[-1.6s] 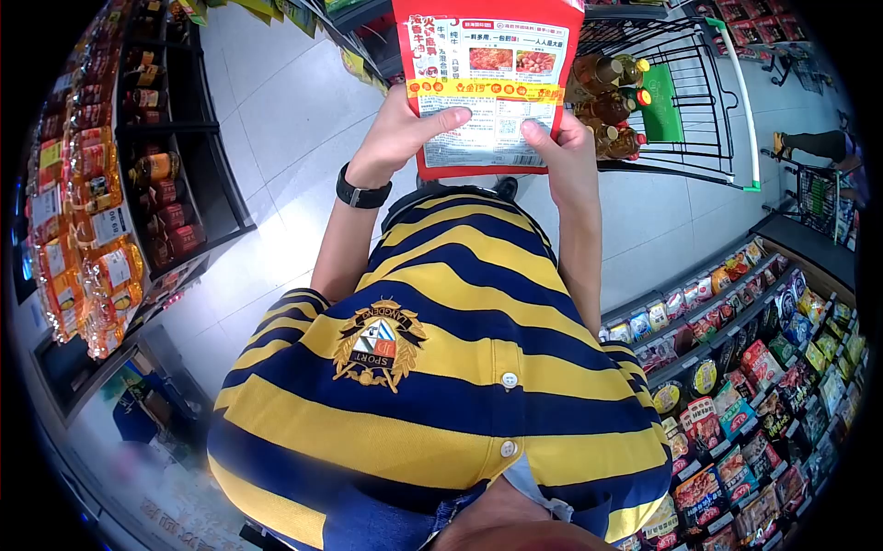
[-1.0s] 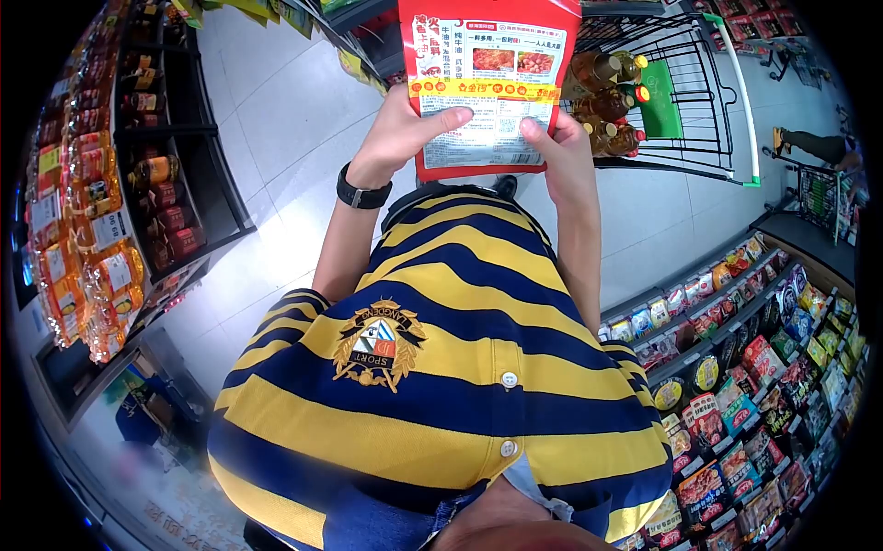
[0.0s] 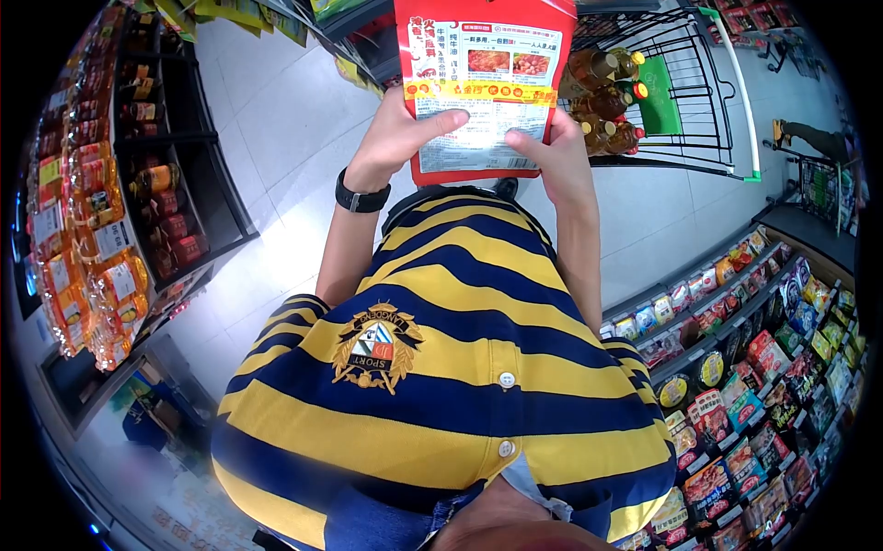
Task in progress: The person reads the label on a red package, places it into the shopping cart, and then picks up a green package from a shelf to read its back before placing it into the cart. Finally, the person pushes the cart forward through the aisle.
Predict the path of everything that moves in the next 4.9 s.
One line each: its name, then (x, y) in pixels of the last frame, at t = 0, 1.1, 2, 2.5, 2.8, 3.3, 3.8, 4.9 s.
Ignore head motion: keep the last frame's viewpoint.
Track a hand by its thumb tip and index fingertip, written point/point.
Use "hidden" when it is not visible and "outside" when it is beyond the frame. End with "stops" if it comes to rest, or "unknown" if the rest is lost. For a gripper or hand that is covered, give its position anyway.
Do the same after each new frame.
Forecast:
left hand: (465, 119)/(460, 89) (351, 295)/(362, 281) (348, 322)/(391, 297) (345, 327)/(386, 300) (347, 330)/(388, 303) (347, 327)/(386, 303) (358, 335)/(393, 312) (448, 86)/(444, 74)

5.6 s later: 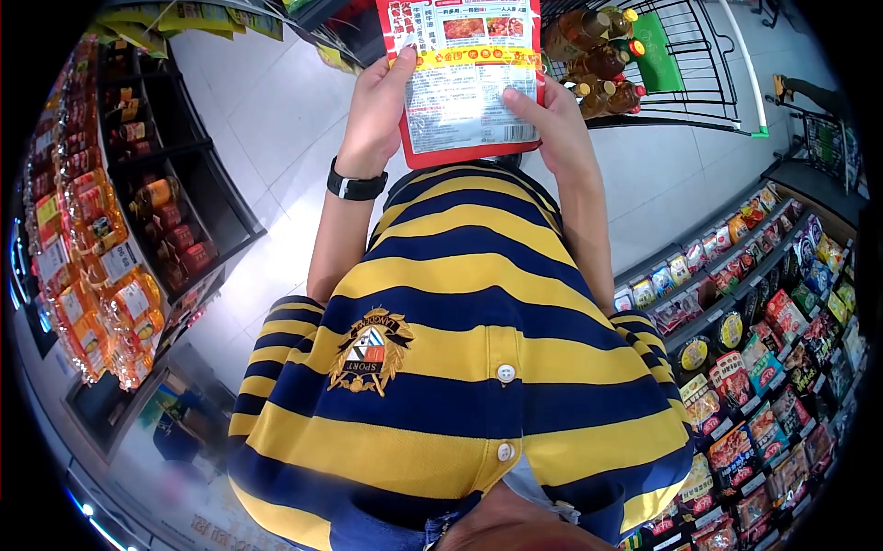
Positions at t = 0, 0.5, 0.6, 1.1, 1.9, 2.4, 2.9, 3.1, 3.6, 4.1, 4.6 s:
red hot pot base packet: (466, 65) (468, 65) (467, 66) (471, 71) (438, 43) (437, 78) (469, 96) (496, 87) (503, 60) (506, 58) (524, 58)
black wire shopping cart with green trim: (628, 58) (628, 58) (628, 58) (628, 58) (628, 58) (628, 58) (628, 58) (628, 58) (628, 58) (628, 58) (589, 41)
left hand: (409, 51)/(428, 55) (396, 50)/(425, 54) (396, 53)/(425, 55) (397, 57)/(427, 58) (461, 78)/(457, 55) (407, 84)/(409, 69) (460, 107)/(457, 94) (489, 90)/(485, 81) (514, 89)/(503, 74) (528, 110)/(516, 103) (529, 154)/(525, 141)
right hand: (503, 95)/(499, 77) (525, 81)/(508, 77) (525, 82)/(508, 78) (528, 87)/(509, 81) (466, 124)/(467, 86) (485, 102)/(491, 78) (495, 112)/(497, 107) (514, 101)/(518, 95) (512, 74)/(523, 68) (511, 68)/(518, 60) (561, 141)/(568, 126)

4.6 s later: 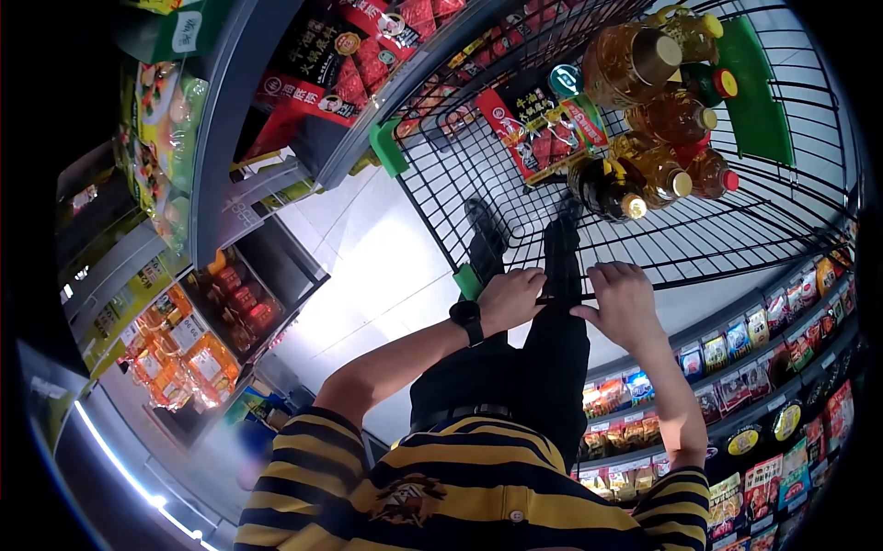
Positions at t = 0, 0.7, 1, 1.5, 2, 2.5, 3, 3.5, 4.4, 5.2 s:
black wire shopping cart with green trim: (628, 152) (744, 153) (764, 144) (791, 139) (816, 103) (796, 73) (758, 71) (741, 93) (698, 150) (762, 183)
left hand: (544, 304)/(542, 281) (550, 295)/(546, 281) (555, 289)/(552, 276) (586, 266)/(582, 260) (619, 253)/(607, 248) (625, 250)/(616, 243) (626, 248)/(619, 246) (630, 246)/(620, 246) (625, 237)/(621, 237) (664, 239)/(632, 237)
right hand: (579, 307)/(595, 278) (598, 283)/(599, 282) (609, 278)/(612, 277) (752, 243)/(770, 221) (773, 216)/(782, 215) (777, 210)/(786, 206) (777, 202)/(787, 202) (777, 193)/(789, 201) (786, 186)/(787, 189) (784, 180)/(790, 181)

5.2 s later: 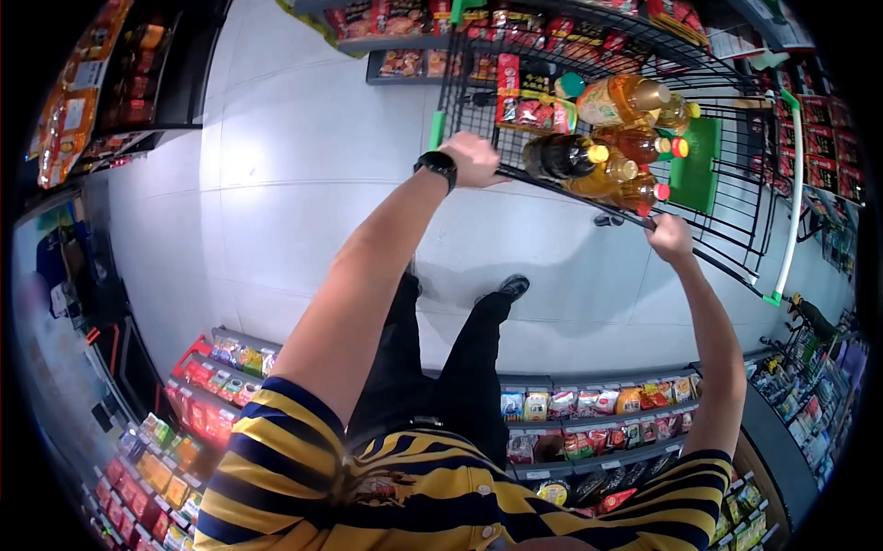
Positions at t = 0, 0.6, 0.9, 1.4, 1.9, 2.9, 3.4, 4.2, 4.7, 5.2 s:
black wire shopping cart with green trim: (621, 131) (646, 142) (649, 135) (641, 129) (639, 127) (653, 134) (653, 131) (652, 115) (645, 112) (644, 117)
left hand: (503, 182)/(475, 168) (513, 182)/(486, 170) (515, 181)/(489, 168) (513, 176)/(484, 165) (514, 176)/(486, 162) (510, 175)/(484, 161) (507, 174)/(483, 158) (500, 160)/(476, 145) (491, 161)/(475, 144) (490, 160)/(478, 145)

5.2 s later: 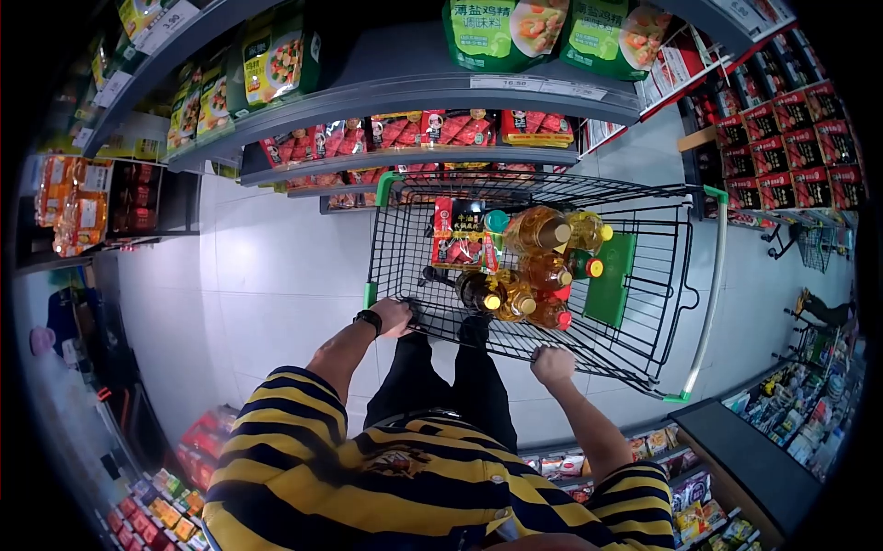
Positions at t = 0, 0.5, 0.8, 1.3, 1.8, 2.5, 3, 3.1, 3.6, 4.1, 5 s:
black wire shopping cart with green trim: (541, 269) (535, 267) (535, 270) (533, 266) (536, 266) (539, 263) (539, 269) (537, 266) (540, 270) (550, 300) (550, 300)
green spouted chicken seasoning pouch: (505, 28) (505, 28) (505, 28) (505, 28) (505, 28) (505, 28) (505, 28) (505, 28) (505, 28) (520, 14) (549, 70)
left hand: (409, 331)/(402, 317) (408, 329)/(397, 318) (404, 328)/(392, 316) (398, 332)/(388, 318) (400, 333)/(390, 318) (401, 331)/(389, 318) (399, 329)/(388, 319) (400, 330)/(389, 319) (478, 83)/(460, 55) (502, 20)/(481, 6) (496, 60)/(521, 47)
right hand: (538, 352)/(543, 360) (535, 353)/(539, 360) (531, 354)/(534, 361) (529, 360)/(529, 362) (529, 358)/(532, 363) (529, 356)/(531, 361) (533, 357)/(535, 361) (532, 356)/(536, 361) (533, 353)/(537, 358) (537, 249)/(546, 235) (599, 94)/(605, 88)

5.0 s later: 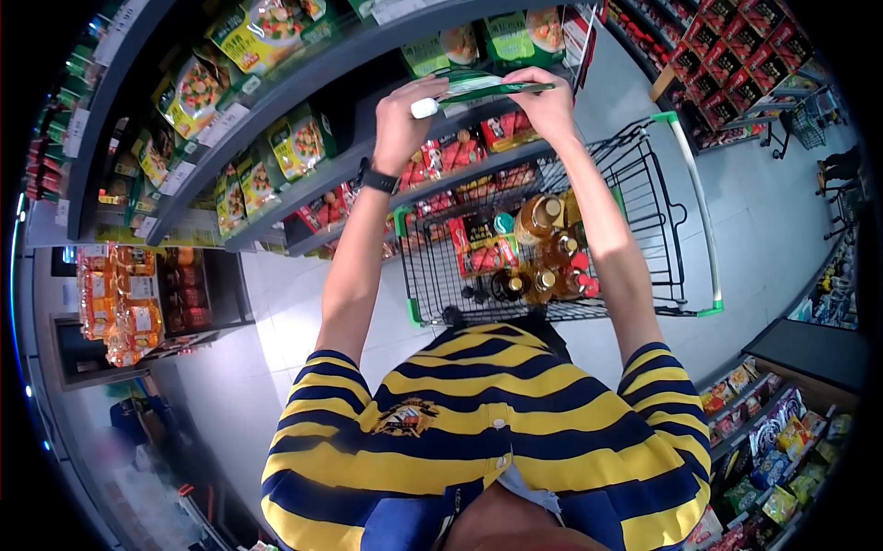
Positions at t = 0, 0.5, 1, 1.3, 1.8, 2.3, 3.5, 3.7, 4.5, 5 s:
green spouted chicken seasoning pouch: (479, 90) (482, 262) (452, 261) (451, 264) (471, 257) (462, 270) (463, 277) (458, 273) (459, 270) (464, 268)
left hand: (436, 101)/(445, 88) (456, 252)/(462, 250) (417, 254)/(427, 245) (415, 257)/(425, 248) (455, 301)/(454, 274) (451, 301)/(450, 281) (464, 322)/(429, 270) (460, 321)/(425, 277) (442, 318)/(424, 281) (453, 327)/(428, 286)
right hand: (506, 91)/(509, 85) (499, 280)/(501, 260) (469, 284)/(466, 261) (469, 284)/(468, 262) (486, 276)/(485, 257) (481, 296)/(480, 269) (480, 290)/(476, 270) (476, 294)/(476, 269) (483, 298)/(482, 265) (471, 304)/(474, 276)

